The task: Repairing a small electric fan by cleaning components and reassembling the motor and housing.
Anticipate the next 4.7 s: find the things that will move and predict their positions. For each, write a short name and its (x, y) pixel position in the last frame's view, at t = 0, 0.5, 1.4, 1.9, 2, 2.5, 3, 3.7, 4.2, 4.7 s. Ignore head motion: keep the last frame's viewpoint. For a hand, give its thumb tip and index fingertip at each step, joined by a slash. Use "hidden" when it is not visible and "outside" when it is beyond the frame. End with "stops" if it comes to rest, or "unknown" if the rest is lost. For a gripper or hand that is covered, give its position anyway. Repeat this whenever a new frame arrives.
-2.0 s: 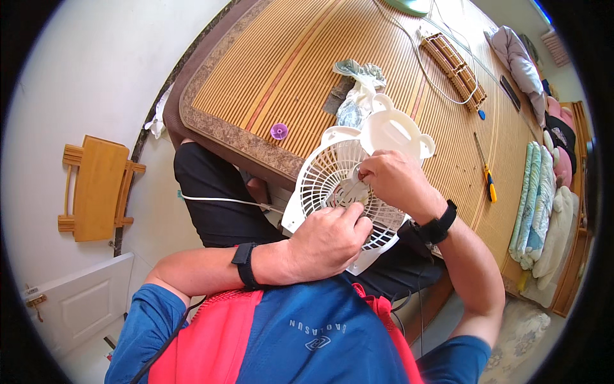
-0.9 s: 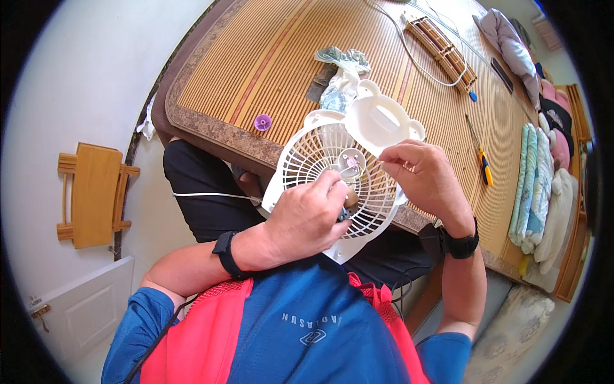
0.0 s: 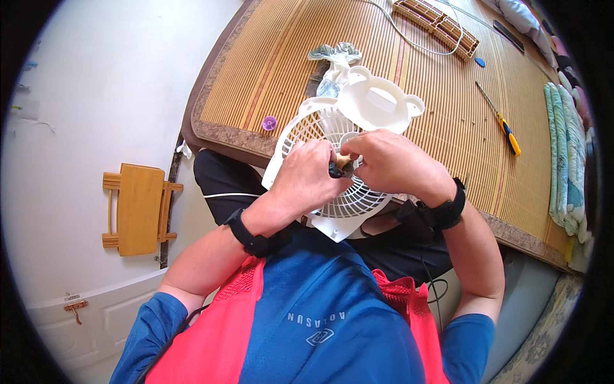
white fan housing with grille and bear-shaped base: (338, 163) (336, 166) (339, 162) (342, 163) (342, 163) (343, 163) (347, 163) (339, 162) (342, 159) (351, 163)
small metal fan motor: (341, 166) (344, 166) (341, 168) (342, 169) (342, 169) (342, 179) (346, 180) (348, 181) (359, 180) (368, 177)
left hand: (349, 181)/(330, 163) (352, 179)/(331, 161) (351, 184)/(330, 166) (349, 179)/(335, 167) (348, 179)/(337, 166) (322, 179)/(333, 154) (277, 153)/(281, 134) (303, 173)/(307, 150) (305, 174)/(309, 154) (287, 158)/(282, 142)
right hand: (366, 165)/(353, 158) (346, 182)/(343, 158) (370, 162)/(359, 149) (346, 184)/(343, 162) (349, 184)/(346, 164) (345, 196)/(341, 157) (352, 199)/(343, 157) (353, 198)/(351, 155) (360, 199)/(365, 158) (366, 201)/(376, 155)

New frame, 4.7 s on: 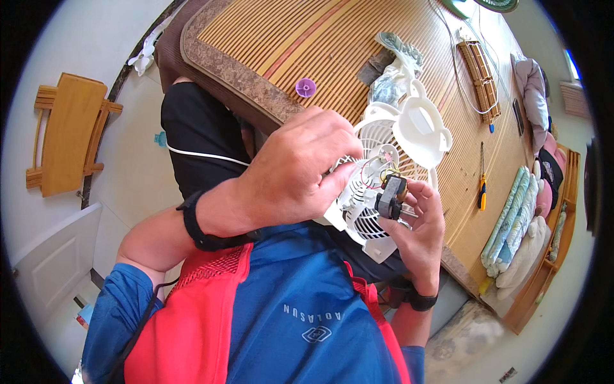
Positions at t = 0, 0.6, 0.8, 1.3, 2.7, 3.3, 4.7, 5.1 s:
white fan housing with grille and bear-shaped base: (378, 175) (378, 178) (379, 179) (377, 173) (373, 167) (366, 170) (382, 171) (367, 166)
small metal fan motor: (391, 197) (399, 194) (399, 191) (399, 188) (366, 178) (358, 182) (372, 181) (357, 178)
left hand: (345, 162)/(355, 146) (365, 168)/(368, 164) (360, 172)/(360, 165) (342, 187)/(342, 184) (327, 176)/(326, 170) (323, 186)/(327, 178) (370, 156)/(376, 148) (359, 158)/(365, 151)
right hand: (382, 219)/(407, 181) (387, 220)/(411, 179) (388, 215)/(412, 179) (387, 209)/(409, 177) (359, 200)/(377, 183) (352, 202)/(370, 189) (428, 188)/(437, 184) (400, 175)/(396, 153)

